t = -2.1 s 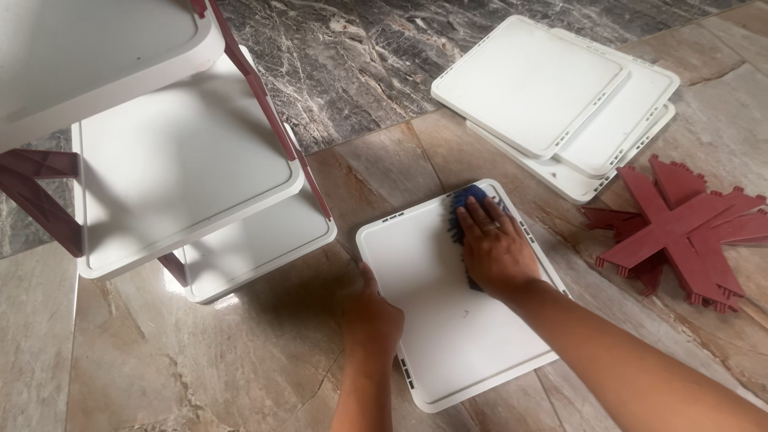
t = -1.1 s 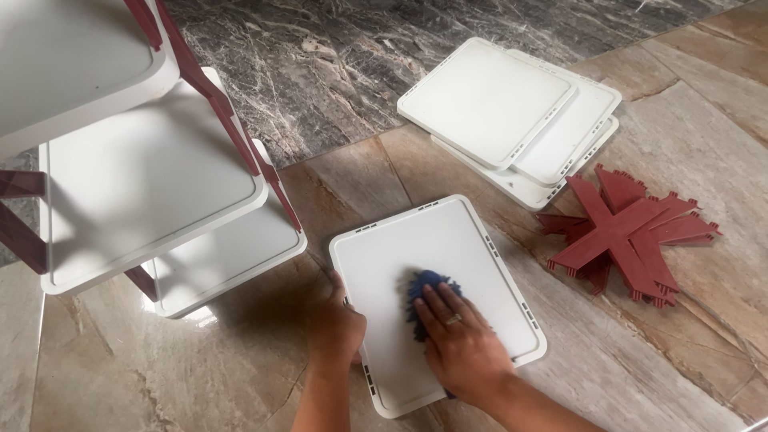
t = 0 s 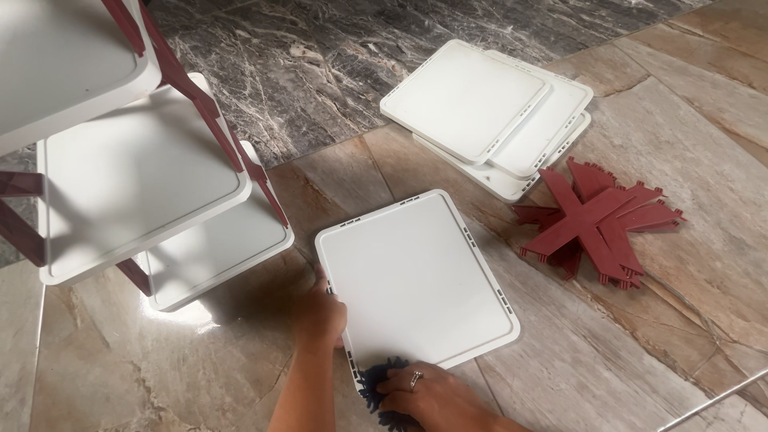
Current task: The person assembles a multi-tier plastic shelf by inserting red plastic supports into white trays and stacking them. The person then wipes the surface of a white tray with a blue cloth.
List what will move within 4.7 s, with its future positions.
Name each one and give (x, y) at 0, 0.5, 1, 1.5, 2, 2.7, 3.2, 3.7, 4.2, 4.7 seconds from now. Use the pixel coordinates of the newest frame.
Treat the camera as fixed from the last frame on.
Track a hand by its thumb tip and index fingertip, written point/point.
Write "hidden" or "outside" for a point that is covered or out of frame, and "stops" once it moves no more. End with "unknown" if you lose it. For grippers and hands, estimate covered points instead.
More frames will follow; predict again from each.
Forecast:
blue microfiber cloth: (391, 394) (516, 346) (529, 313) (515, 343) (418, 385) (511, 376) (534, 352) (512, 362) (424, 400) (452, 409)
left hand: (334, 306)/(317, 268) (337, 298)/(317, 287) (336, 308)/(313, 290) (339, 310)/(314, 291) (341, 315)/(305, 287) (336, 315)/(330, 279) stops
right hand: (401, 419)/(386, 407) (501, 331)/(497, 317) (514, 340)/(495, 303) (494, 373)/(468, 330) (399, 417)/(370, 401) (466, 400)/(449, 399) (529, 312)/(515, 291) (489, 341)/(474, 323) (407, 416)/(376, 393) (439, 378)/(416, 379)

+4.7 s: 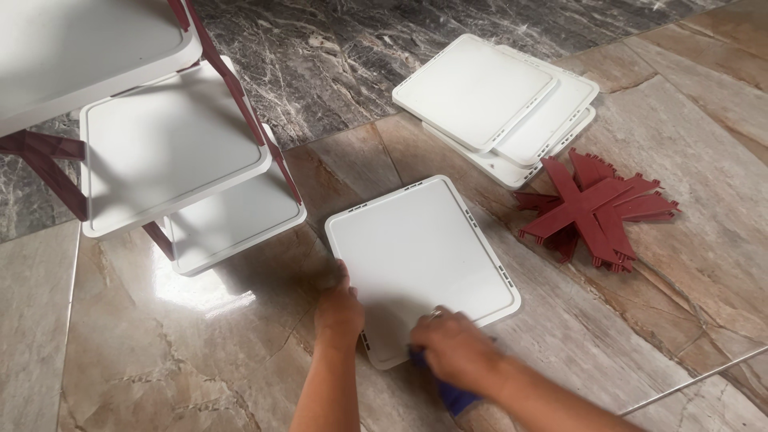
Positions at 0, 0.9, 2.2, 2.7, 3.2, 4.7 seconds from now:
blue microfiber cloth: (449, 374) (505, 274) (452, 206) (483, 221) (508, 262) (598, 298)
left hand: (353, 289)/(340, 260) (351, 296)/(338, 269) (347, 293)/(337, 263) (344, 297)/(336, 266) (345, 298)/(338, 268) (349, 298)/(344, 291)
right hand: (437, 347)/(417, 347) (487, 313)/(458, 302) (426, 213)/(408, 183) (467, 221)/(449, 195) (487, 258)/(469, 236) (487, 280)/(495, 271)

